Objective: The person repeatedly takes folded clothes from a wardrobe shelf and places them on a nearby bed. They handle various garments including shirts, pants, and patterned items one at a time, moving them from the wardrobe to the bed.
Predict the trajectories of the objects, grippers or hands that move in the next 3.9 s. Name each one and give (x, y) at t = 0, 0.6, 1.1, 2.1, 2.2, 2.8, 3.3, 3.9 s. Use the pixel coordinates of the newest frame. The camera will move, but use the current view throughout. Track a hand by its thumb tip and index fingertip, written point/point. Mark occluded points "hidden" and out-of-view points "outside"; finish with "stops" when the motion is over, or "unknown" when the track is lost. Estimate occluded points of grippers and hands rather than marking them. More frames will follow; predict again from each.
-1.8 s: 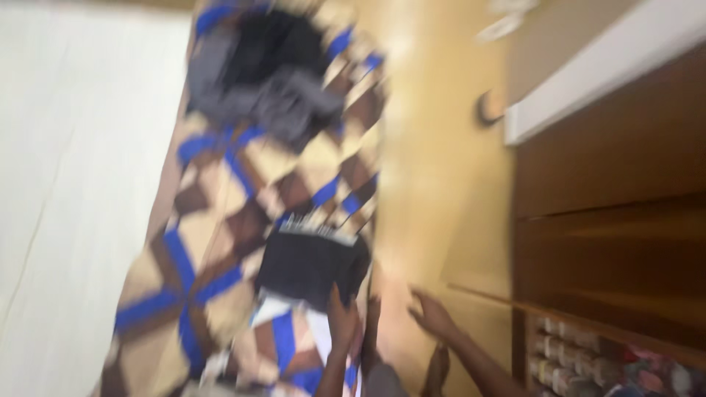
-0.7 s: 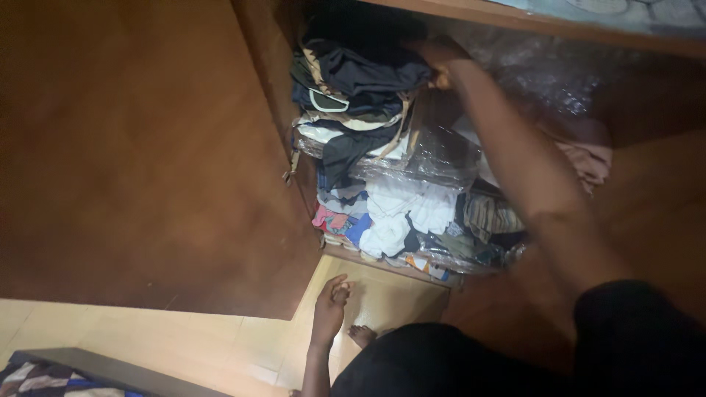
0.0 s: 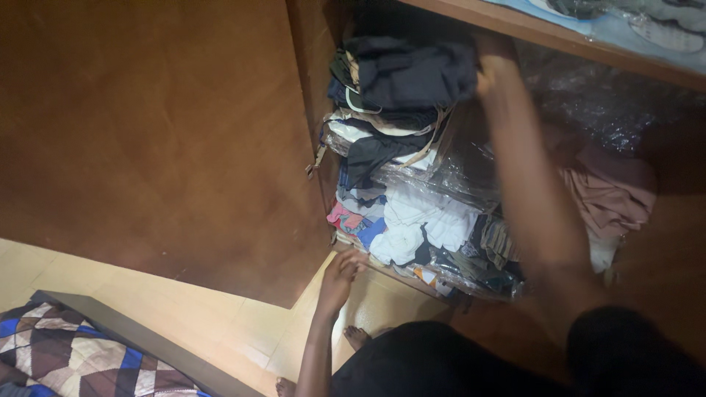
dark gray folded trousers: (410, 72) (460, 240) (328, 389) outside outside outside stops
beige crumpled garment: (351, 75) (351, 75) (351, 75) (351, 75) (351, 75) (351, 75) (351, 75) (399, 77)
left hand: (355, 259)/(360, 249) (357, 213)/(393, 205) outside outside outside outside (297, 337)/(301, 323) (309, 324)/(310, 313)
right hand: (472, 16)/(463, 13) (496, 265)/(477, 199) outside/(294, 395) outside outside (288, 392)/(286, 390) (412, 217)/(406, 213) (439, 47)/(436, 55)

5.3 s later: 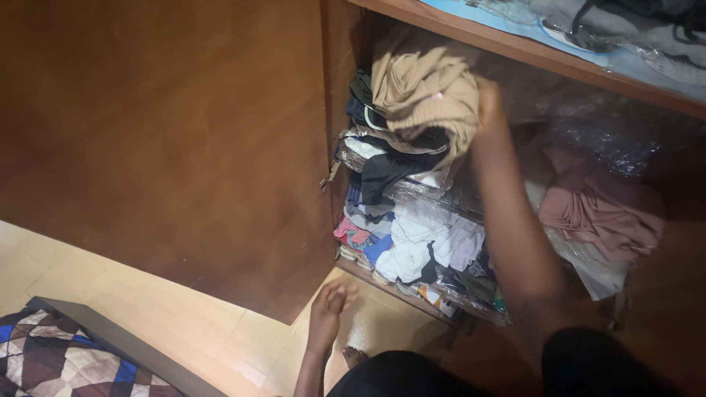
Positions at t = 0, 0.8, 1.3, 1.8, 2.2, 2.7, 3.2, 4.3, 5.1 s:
beige crumpled garment: (425, 88) (320, 352) outside outside stops
dark green shorts with white drawstring: (370, 110) (370, 110) (370, 110) (370, 110) (370, 110) (370, 110) (370, 110) (404, 103) outside
left hand: (341, 289)/(347, 279) (285, 386)/(291, 357) outside outside outside outside (346, 327)/(347, 311) (331, 346)/(334, 333) outside
right hand: (469, 75)/(450, 72) (372, 348)/(356, 335) outside outside outside (339, 345)/(332, 343) (455, 97)/(453, 98) (445, 89)/(437, 90) outside/(328, 367)

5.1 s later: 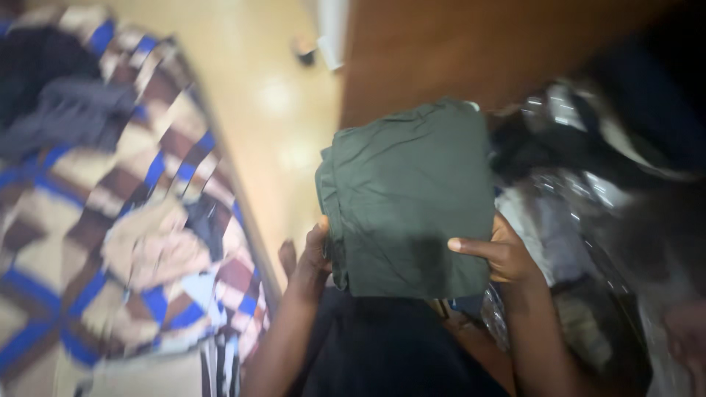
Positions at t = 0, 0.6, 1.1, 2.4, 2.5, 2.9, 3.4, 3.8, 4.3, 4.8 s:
dark green shorts with white drawstring: (408, 201) (209, 235) (133, 259) hidden hidden hidden hidden hidden (121, 252) (121, 252)
blue folded denim shorts: (658, 63) (658, 63) (658, 63) (658, 63) (658, 63) (658, 63) (669, 45) (698, 58) (382, 221) (209, 239)
left hand: (324, 213)/(363, 204) (192, 266)/(187, 259) (139, 280)/(135, 287) (370, 202)/(376, 197) (389, 205)/(395, 199) (382, 203)/(388, 196) (381, 202)/(387, 196) (415, 188)/(421, 183) (310, 215)/(344, 210) (186, 271)/(182, 264)
right hand: (457, 243)/(449, 205) (232, 226)/(219, 195) (150, 231)/(125, 220) (600, 186)/(595, 179) (670, 160)/(667, 155) (694, 120)/(682, 124) outside/(702, 65) outside (428, 239)/(427, 202) (218, 218)/(213, 191)

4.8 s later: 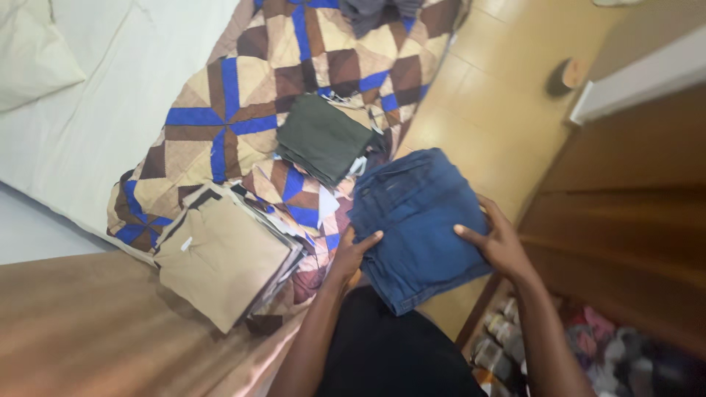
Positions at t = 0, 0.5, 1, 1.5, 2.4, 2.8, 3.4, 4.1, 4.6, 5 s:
blue folded denim shorts: (421, 228) (315, 138) (331, 137) stops
olive green folded garment: outside outside outside outside outside outside outside outside outside (464, 239)
left hand: (380, 233)/(373, 216) (302, 162)/(281, 163) (311, 180)/(277, 178) (426, 230)/(425, 221) (573, 334)/(580, 330) (569, 322)/(571, 317) (577, 348)/(583, 345) outside (567, 313)/(566, 294) (408, 239)/(407, 224)
right hand: (454, 229)/(465, 195) (343, 129)/(346, 103) (355, 179)/(353, 168) (460, 263)/(464, 255) outside outside outside outside outside/(670, 382) (488, 254)/(495, 229)

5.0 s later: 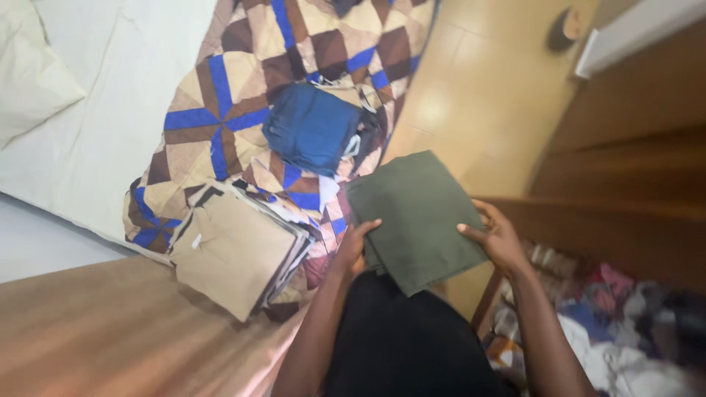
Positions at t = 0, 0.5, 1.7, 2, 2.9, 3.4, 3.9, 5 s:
olive green folded garment: (419, 221) (305, 128) hidden hidden hidden (358, 126) (358, 126) hidden
cream folded garment: outside outside outside outside outside outside (518, 253) (320, 127)
left hand: (378, 223)/(378, 207) (294, 160)/(278, 160) (545, 262)/(550, 258) (648, 355)/(656, 350) (617, 307)/(625, 305) outside (468, 240)/(465, 216) (316, 166)/(286, 160)
right hand: (459, 230)/(468, 204) (347, 130)/(342, 103) outside outside outside outside (539, 270)/(548, 245) (372, 165)/(369, 155)

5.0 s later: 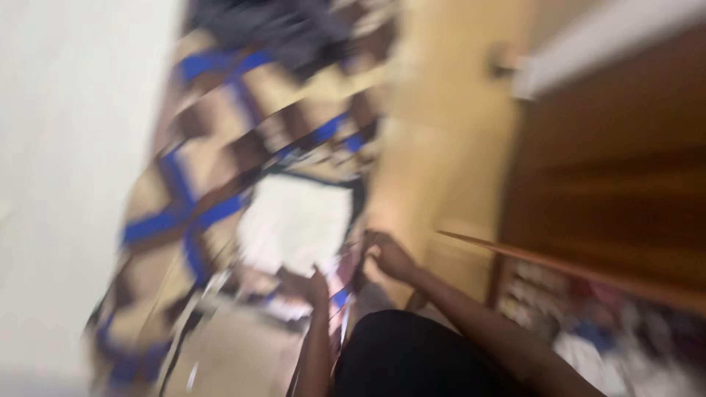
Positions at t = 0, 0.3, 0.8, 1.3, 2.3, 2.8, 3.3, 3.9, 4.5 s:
black folded shorts: outside outside outside outside outside outside (368, 305) (293, 251) (407, 245)
left hand: (314, 259)/(279, 261) (402, 247)/(400, 236) (612, 328)/(615, 320) (589, 327)/(590, 317) outside/(697, 381) (630, 395)/(670, 395) (333, 303)/(301, 268) (295, 278)/(278, 247) (461, 319)/(464, 304)
right hand: (376, 250)/(369, 239) (495, 283)/(493, 271) outside outside outside outside (409, 310)/(409, 282) (350, 269)/(345, 258) (608, 372)/(608, 360)

